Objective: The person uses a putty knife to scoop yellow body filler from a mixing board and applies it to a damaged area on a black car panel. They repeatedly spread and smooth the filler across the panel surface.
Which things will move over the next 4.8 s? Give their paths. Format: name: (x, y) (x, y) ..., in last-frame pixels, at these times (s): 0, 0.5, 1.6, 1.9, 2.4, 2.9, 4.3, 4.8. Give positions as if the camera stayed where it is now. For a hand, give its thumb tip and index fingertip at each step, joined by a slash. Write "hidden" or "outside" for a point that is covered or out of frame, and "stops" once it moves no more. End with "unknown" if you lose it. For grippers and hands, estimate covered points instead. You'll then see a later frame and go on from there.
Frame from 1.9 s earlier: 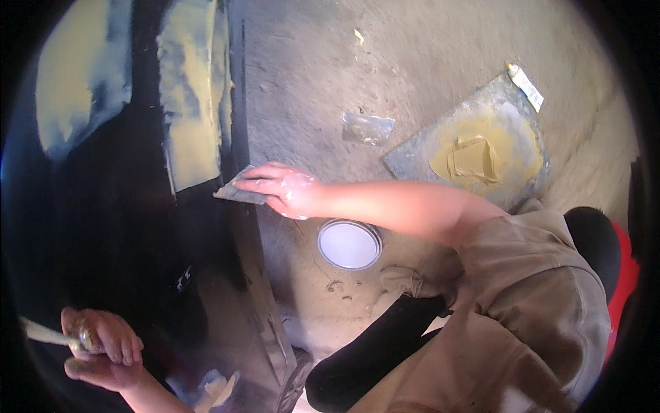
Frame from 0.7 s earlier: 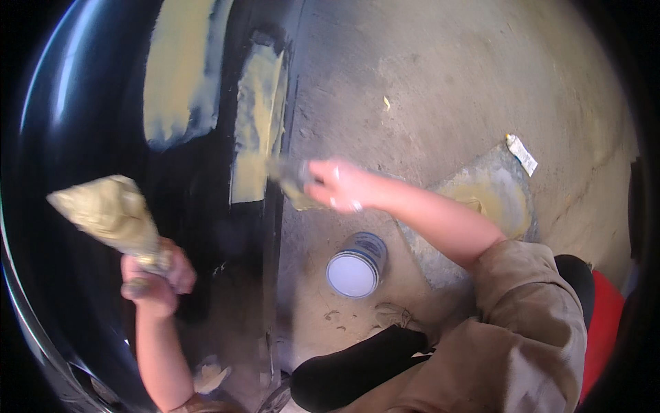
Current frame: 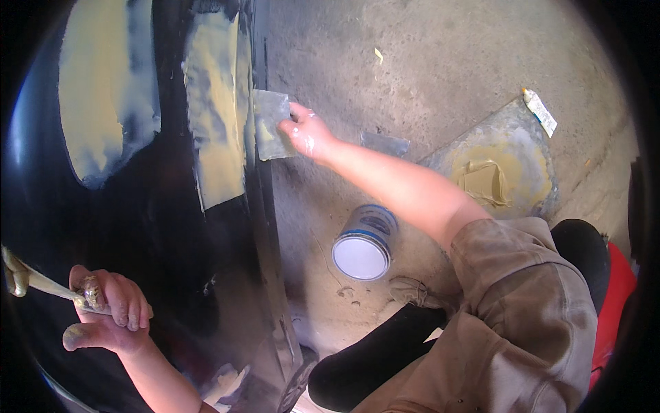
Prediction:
putty knife with handle: (43, 282) (46, 277) (303, 277) (324, 268) (303, 252) (308, 259) (307, 251) (294, 251)
flat metal spreader: (272, 125) (286, 120) (352, 251) (372, 172) (353, 184) (290, 103) (327, 261) (331, 218)
left hand: (68, 347)/(92, 286) (67, 339)/(90, 280) (287, 310)/(333, 285) (312, 302)/(349, 280) (345, 281)/(336, 272) (343, 286)/(336, 274) (349, 270)/(340, 261) (339, 263)/(331, 265)
right hand: (280, 124)/(275, 113) (295, 118)/(288, 108) (393, 243)/(352, 252) (379, 174)/(375, 164) (368, 184)/(342, 179) (324, 97)/(287, 119) (353, 271)/(324, 280) (357, 215)/(326, 226)

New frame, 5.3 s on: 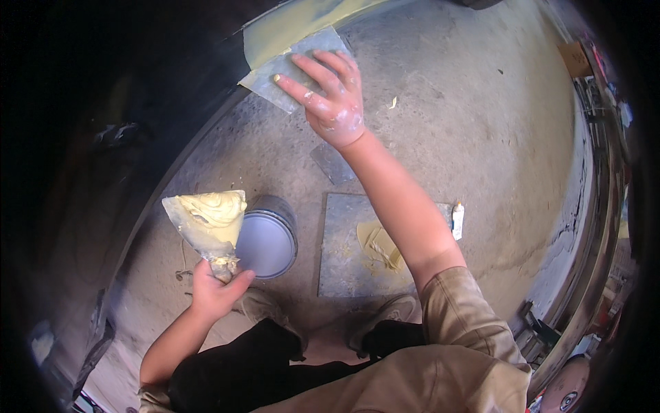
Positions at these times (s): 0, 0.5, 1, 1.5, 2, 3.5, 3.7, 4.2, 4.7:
putty knife with handle: (210, 224) (212, 223) (214, 219) (214, 220) (215, 219) (271, 219) (283, 225) (319, 260) (331, 262)
flat metal spreader: (296, 71) (299, 79) (299, 70) (305, 54) (285, 46) (361, 151) (370, 206) (377, 218) (385, 207)
left hand: (249, 276)/(239, 261) (250, 272)/(238, 262) (249, 268)/(237, 258) (248, 269)/(238, 260) (249, 267)/(238, 258) (249, 259)/(275, 262) (262, 258)/(285, 264) (288, 286)/(293, 295) (292, 280)/(290, 311)
right hand: (307, 91)/(280, 84) (307, 98)/(280, 95) (307, 89)/(284, 86) (310, 78)/(287, 73) (300, 66)/(270, 59) (365, 191)/(363, 139) (368, 234)/(361, 198) (387, 234)/(360, 210) (408, 204)/(361, 174)

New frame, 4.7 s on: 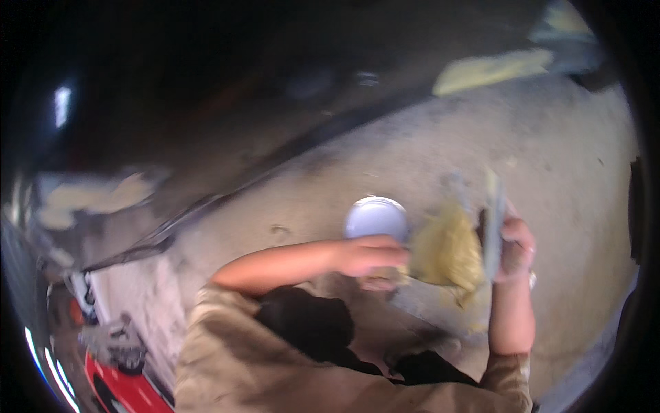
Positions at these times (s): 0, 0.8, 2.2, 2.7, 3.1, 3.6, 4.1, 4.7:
putty knife with handle: (441, 254) (387, 206) (368, 202) (369, 201) (369, 198) (374, 185) (371, 208) hidden
flat metal spreader: (493, 227) (474, 203) (435, 203) (521, 145) (486, 174) (508, 179) (462, 238) (485, 392)
left hand: (407, 256)/(389, 283) (366, 216)/(377, 247) (363, 245)/(365, 243) (364, 248)/(367, 242) (363, 247)/(363, 242) (380, 240)/(381, 226) (394, 278)/(384, 257) unknown
right hand: (509, 230)/(484, 198) (475, 239)/(484, 209) (439, 240)/(450, 211) (517, 160)/(522, 144) (495, 183)/(494, 170) (511, 185)/(513, 175) (468, 245)/(466, 240) (491, 398)/(498, 380)

